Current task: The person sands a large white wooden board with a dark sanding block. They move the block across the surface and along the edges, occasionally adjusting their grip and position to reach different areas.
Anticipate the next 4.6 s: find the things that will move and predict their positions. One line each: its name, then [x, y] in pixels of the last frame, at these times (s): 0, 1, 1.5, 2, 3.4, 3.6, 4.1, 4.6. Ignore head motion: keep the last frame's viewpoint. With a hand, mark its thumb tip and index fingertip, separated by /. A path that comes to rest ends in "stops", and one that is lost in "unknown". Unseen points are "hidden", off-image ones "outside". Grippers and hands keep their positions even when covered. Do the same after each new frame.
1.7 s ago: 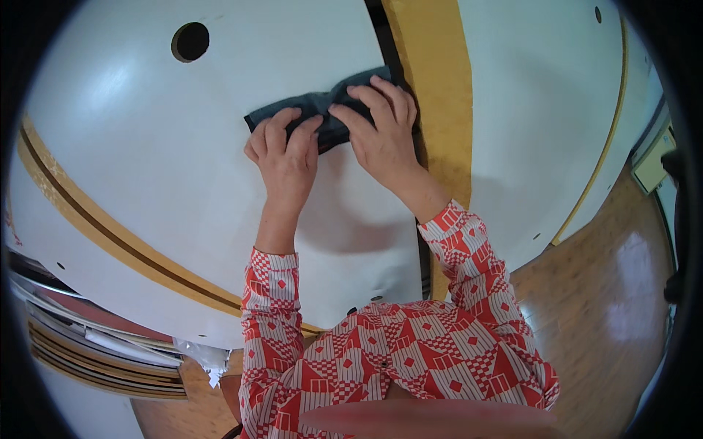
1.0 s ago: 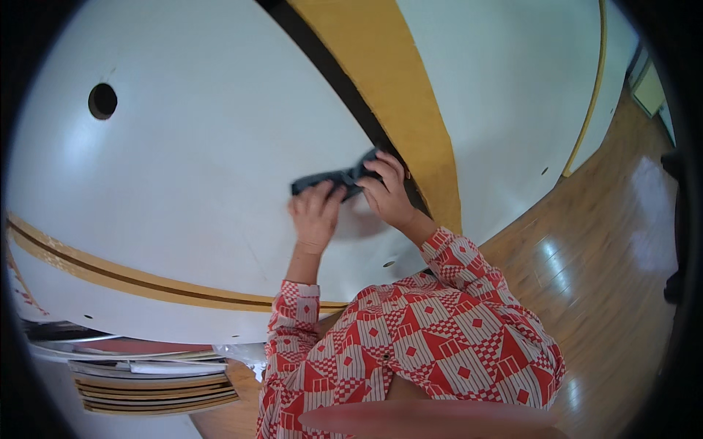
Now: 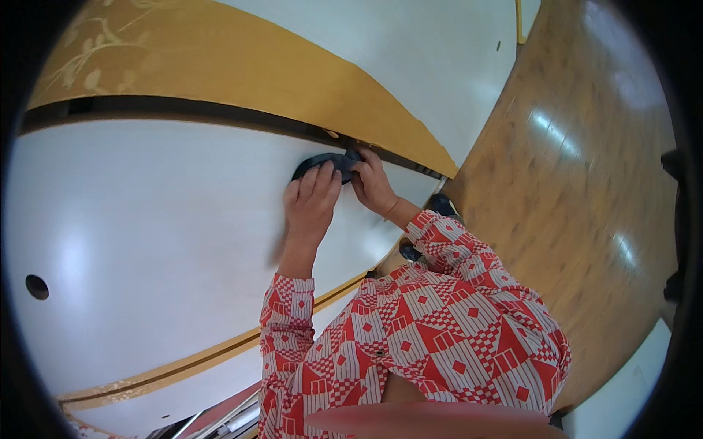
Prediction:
dark gray-blue folded sanding pad: [333, 168] [344, 213] [338, 209] [351, 214] [334, 174] [303, 161] [362, 114] [342, 115]
left hand: [331, 188]/[337, 174] [317, 225]/[296, 205] [323, 227]/[307, 212] [327, 228]/[326, 206] [339, 201]/[324, 199] [323, 195]/[309, 190] [297, 214]/[285, 208] [280, 213]/[258, 208]
right hand: [353, 176]/[350, 167] [352, 213]/[340, 179] [359, 206]/[342, 191] [361, 213]/[347, 203] [337, 166]/[324, 158] [305, 169]/[292, 164] [345, 131]/[343, 114] [336, 141]/[320, 129]

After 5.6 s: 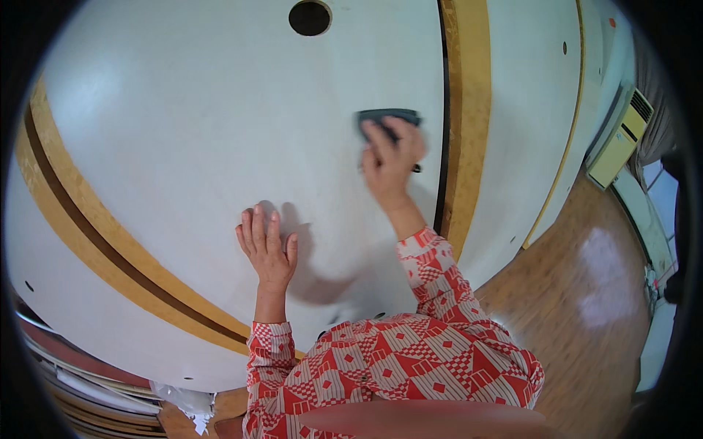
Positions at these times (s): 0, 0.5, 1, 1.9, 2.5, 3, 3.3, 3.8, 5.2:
dark gray-blue folded sanding pad: [389, 134] [406, 116] [412, 91] [346, 131] [383, 108] [342, 130] [401, 122] [300, 149] [431, 126]
left hand: [292, 233]/[272, 211] [284, 235]/[263, 217] [283, 234]/[264, 219] [286, 222]/[271, 199] [274, 216]/[260, 192] [273, 219]/[256, 194] [269, 219]/[253, 195] [265, 225]/[245, 203] [278, 229]/[255, 209]
right hand: [367, 150]/[362, 128] [380, 131]/[380, 108] [407, 99]/[413, 79] [326, 157]/[315, 136] [350, 125]/[356, 94] [321, 158]/[318, 127] [376, 132]/[387, 101] [293, 175]/[277, 146] [406, 129]/[428, 102]

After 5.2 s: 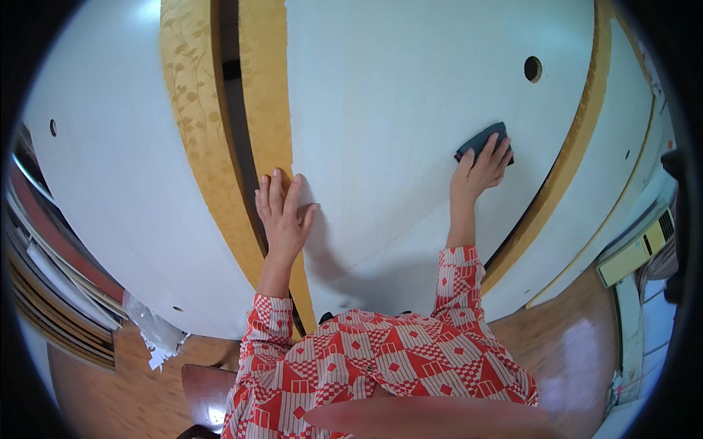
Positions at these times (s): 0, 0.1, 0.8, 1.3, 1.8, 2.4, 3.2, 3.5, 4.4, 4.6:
dark gray-blue folded sanding pad: [484, 148] [459, 142] [348, 143] [450, 171] [296, 186] [324, 167] [367, 185] [329, 179] [291, 204] [227, 223]
left hand: [312, 203]/[298, 176] [313, 203]/[298, 175] [306, 206]/[291, 182] [315, 213]/[308, 189] [311, 226]/[293, 200] [339, 191]/[335, 164] [382, 209]/[380, 180] [347, 204]/[334, 174] [315, 220]/[301, 198] [257, 225]/[233, 209]
right hand: [460, 144]/[488, 125] [434, 144]/[461, 120] [331, 171]/[330, 136] [424, 178]/[446, 154] [292, 213]/[280, 188] [384, 199]/[385, 181] [417, 189]/[421, 172] [412, 193]/[419, 172] [378, 217]/[377, 196] [374, 223]/[370, 204]

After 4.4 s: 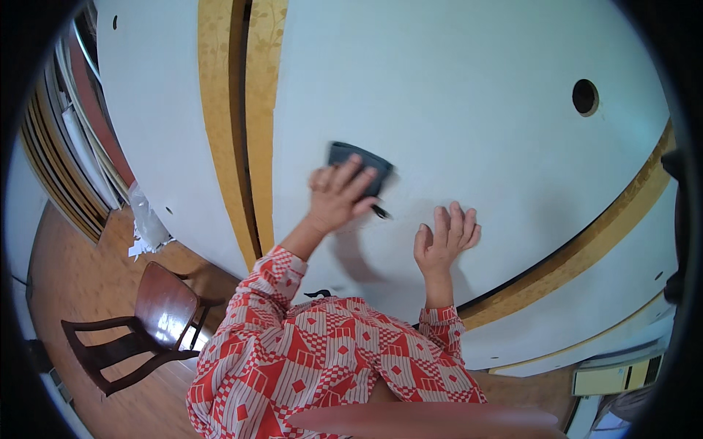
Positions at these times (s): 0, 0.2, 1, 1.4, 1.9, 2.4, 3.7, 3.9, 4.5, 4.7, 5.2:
dark gray-blue folded sanding pad: [357, 172] [284, 159] [385, 142] [322, 139] [415, 190] [383, 151] [454, 194] [529, 233] [446, 175] [536, 225] [433, 196]
left hand: [371, 198]/[370, 172] [311, 174]/[297, 149] [397, 178]/[400, 142] [346, 161]/[335, 128] [415, 219]/[432, 193] [400, 182]/[399, 143] [373, 164]/[370, 133] [387, 172]/[385, 141] [407, 185]/[412, 147] [414, 178]/[424, 149] [406, 186]/[418, 165]
right hand: [428, 225]/[439, 206] [421, 228]/[429, 210] [438, 227]/[457, 211] [436, 228]/[451, 210] [445, 244]/[455, 233] [439, 244]/[445, 231] [440, 204]/[451, 183] [514, 227]/[540, 222] [418, 192]/[435, 168] [508, 209]/[537, 208] [402, 207]/[419, 188]

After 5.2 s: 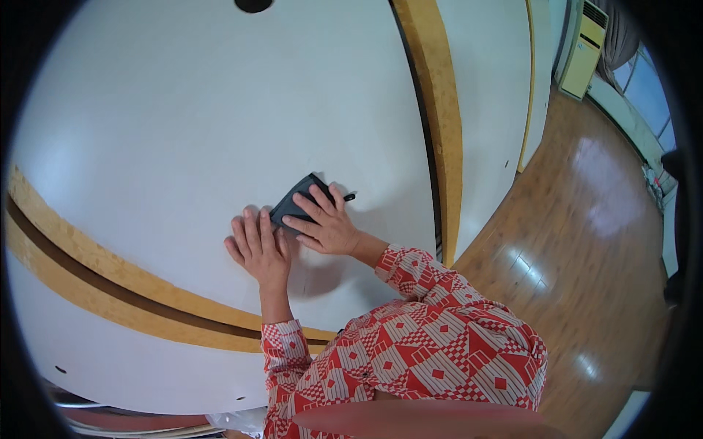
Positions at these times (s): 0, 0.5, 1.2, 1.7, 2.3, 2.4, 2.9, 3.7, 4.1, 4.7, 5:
dark gray-blue folded sanding pad: [305, 204] [396, 149] [388, 180] [325, 245] [393, 188] [369, 207] [371, 187] [364, 190] [326, 231] [298, 205] [296, 253]
left hand: [280, 227]/[264, 210] [283, 240]/[267, 224] [298, 251]/[285, 235] [292, 262]/[278, 244] [292, 261]/[277, 244] [291, 261]/[276, 244] [282, 265]/[264, 248] [272, 265]/[257, 253] [278, 268]/[267, 255] [276, 271]/[263, 262] [300, 266]/[289, 254]
right hand: [302, 236]/[288, 217] [370, 171]/[377, 145] [365, 201]/[372, 175] [324, 262]/[311, 251] [379, 200]/[388, 178] [353, 224]/[356, 200] [357, 206]/[356, 184] [350, 216]/[345, 196] [320, 254]/[308, 244] [297, 230]/[280, 221] [307, 267]/[299, 259]

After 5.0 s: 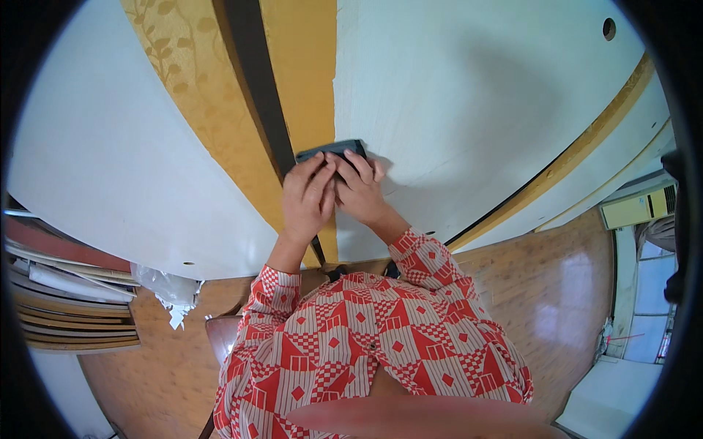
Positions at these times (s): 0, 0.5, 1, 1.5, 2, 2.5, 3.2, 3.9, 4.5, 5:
dark gray-blue folded sanding pad: [333, 164] [339, 96] [306, 169] [312, 127] [230, 147] [311, 157] [356, 134] [330, 144] [211, 136] [323, 119]
left hand: [331, 181]/[332, 163] [345, 125]/[344, 100] [314, 180]/[311, 161] [333, 146]/[334, 119] [272, 150]/[238, 129] [344, 173]/[329, 146] [372, 164]/[372, 133] [348, 169]/[341, 140] [258, 135]/[219, 115] [350, 148]/[341, 112]
right hand: [330, 182]/[328, 169] [335, 131]/[335, 113] [333, 186]/[323, 178] [369, 128]/[361, 106] [382, 149]/[374, 131] [397, 156]/[390, 140] [412, 160]/[412, 141] [385, 156]/[380, 135] [395, 158]/[391, 140] [405, 158]/[414, 136]

